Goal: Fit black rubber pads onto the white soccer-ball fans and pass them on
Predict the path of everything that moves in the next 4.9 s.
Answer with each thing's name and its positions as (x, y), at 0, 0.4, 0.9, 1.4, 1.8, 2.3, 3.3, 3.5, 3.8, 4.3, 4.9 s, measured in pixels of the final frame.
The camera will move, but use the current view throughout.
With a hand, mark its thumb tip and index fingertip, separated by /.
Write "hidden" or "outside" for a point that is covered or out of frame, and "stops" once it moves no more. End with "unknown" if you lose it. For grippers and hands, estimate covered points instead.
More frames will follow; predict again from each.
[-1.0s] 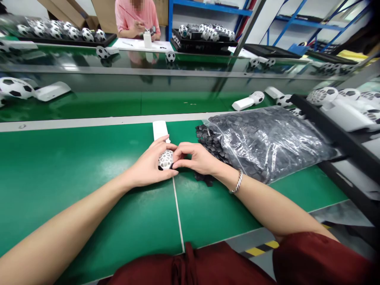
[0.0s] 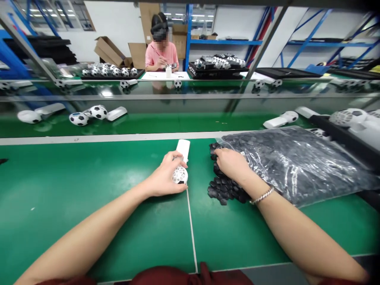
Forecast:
white soccer-ball fan: (182, 162) (183, 164) (190, 166) (192, 166) (191, 164) (187, 153) (187, 106) stops
white soccer-ball fan: (40, 113) (40, 113) (40, 113) (40, 113) (40, 113) (40, 113) (40, 113) (102, 104) (112, 106) (123, 117) (163, 171)
black rubber pad: hidden (206, 159) (186, 177) (182, 179) (181, 177) hidden hidden hidden hidden hidden hidden
left hand: (187, 189)/(187, 170) (180, 186)/(184, 169) (179, 185)/(184, 167) (185, 183)/(185, 167) (183, 181)/(185, 167) (177, 169)/(179, 155) (135, 115)/(126, 105) (111, 116)/(98, 106) (115, 118)/(106, 108) (122, 131)/(118, 122) (157, 184)/(173, 166)
right hand: (219, 157)/(215, 155) (209, 159)/(206, 159) (189, 178)/(187, 179) (184, 180)/(185, 181) (183, 178)/(186, 178) (197, 164)/(199, 165) (214, 159)/(214, 157) (214, 159)/(214, 159) (214, 158)/(213, 159) (214, 158)/(213, 156) (212, 157)/(207, 157)

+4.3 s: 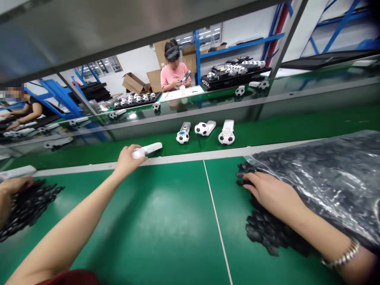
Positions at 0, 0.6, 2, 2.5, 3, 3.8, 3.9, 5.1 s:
white soccer-ball fan: (146, 150) (189, 215) (204, 225) (205, 223) (214, 229) (208, 224) (208, 225) (207, 217)
black rubber pad: (240, 183) (240, 184) (222, 214) (217, 211) (221, 216) (207, 205) stops
black rubber pad: hidden hidden hidden hidden hidden (239, 183) (240, 183) (222, 208)
left hand: (146, 157)/(142, 149) (183, 218)/(199, 196) (221, 218)/(211, 179) (224, 216)/(213, 185) (223, 219)/(218, 190) (199, 201)/(215, 184) (199, 201)/(216, 184) (227, 216)/(214, 189)
right hand: (247, 182)/(245, 179) (245, 183)/(238, 182) (226, 214)/(223, 214) (220, 213)/(224, 207) (228, 194)/(226, 186) (251, 186)/(244, 186) (252, 185)/(244, 183) (223, 210)/(220, 194)

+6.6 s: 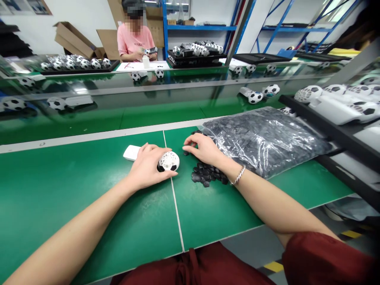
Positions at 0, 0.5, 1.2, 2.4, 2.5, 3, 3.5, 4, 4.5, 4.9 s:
white soccer-ball fan: (156, 158) (158, 155) (163, 154) (164, 153) (164, 152) (165, 149) (169, 155) stops
black rubber pad: (173, 168) (168, 170) (164, 171) hidden hidden hidden hidden hidden hidden hidden
black rubber pad: (186, 152) (184, 154) (185, 153) (173, 167) (170, 167) (166, 164) (161, 171) hidden hidden hidden
black rubber pad: hidden hidden hidden hidden hidden hidden (184, 149) (175, 166) (170, 166) (169, 166)
left hand: (175, 174)/(172, 152) (174, 175)/(176, 154) (172, 175)/(178, 157) (172, 171)/(175, 155) (171, 171)/(174, 154) (170, 168)/(172, 151) (165, 175)/(173, 158) (167, 175)/(172, 159) (173, 169)/(167, 155) (171, 169)/(168, 157)
right hand: (183, 151)/(183, 149) (184, 154)/(184, 154) (185, 156)/(184, 153) (176, 153)/(182, 153) (186, 141)/(190, 144) (192, 157)/(192, 157) (187, 151)/(181, 150) (177, 166)/(177, 167) (170, 167)/(172, 164) (169, 167)/(173, 164)

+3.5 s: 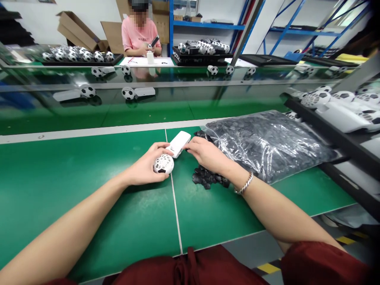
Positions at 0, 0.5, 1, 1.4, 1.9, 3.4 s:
white soccer-ball fan: (171, 154) (172, 154) (171, 153) (172, 152) (154, 124) (167, 105)
black rubber pad: (186, 149) (176, 165) (171, 165) (170, 165) hidden hidden
left hand: (165, 174)/(174, 157) (168, 174)/(173, 158) (174, 169)/(168, 154) (171, 168)/(169, 156) (152, 137)/(149, 126) (147, 137)/(141, 148)
right hand: (189, 151)/(182, 149) (178, 166)/(178, 167) (171, 166)/(174, 164) (170, 166)/(174, 163) (171, 161)/(176, 161) (190, 138)/(191, 134)

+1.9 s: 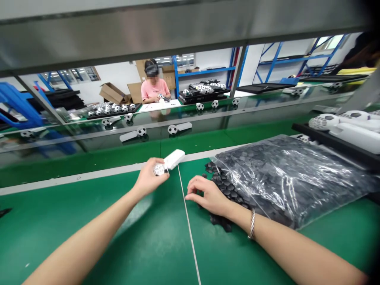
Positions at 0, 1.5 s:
white soccer-ball fan: (168, 163) (178, 146)
left hand: (167, 173)/(164, 164) (162, 174)/(158, 185)
right hand: (186, 198)/(190, 198) (202, 173)/(202, 169)

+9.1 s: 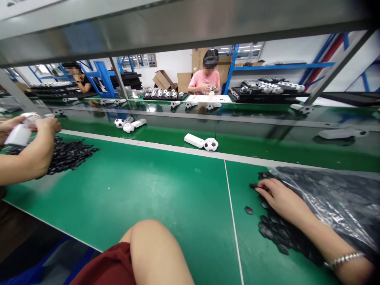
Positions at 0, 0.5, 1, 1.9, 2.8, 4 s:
white soccer-ball fan: (134, 125) (134, 125) (134, 125) (134, 125) (185, 131) (252, 202)
black rubber pad: (253, 186) (253, 186) (253, 186) (253, 186) (256, 186) (245, 199)
right hand: (257, 188)/(258, 189) (258, 187)/(258, 189) (259, 187)/(259, 189) (258, 188)/(259, 190) (268, 193)/(258, 188) (250, 201)/(245, 199)

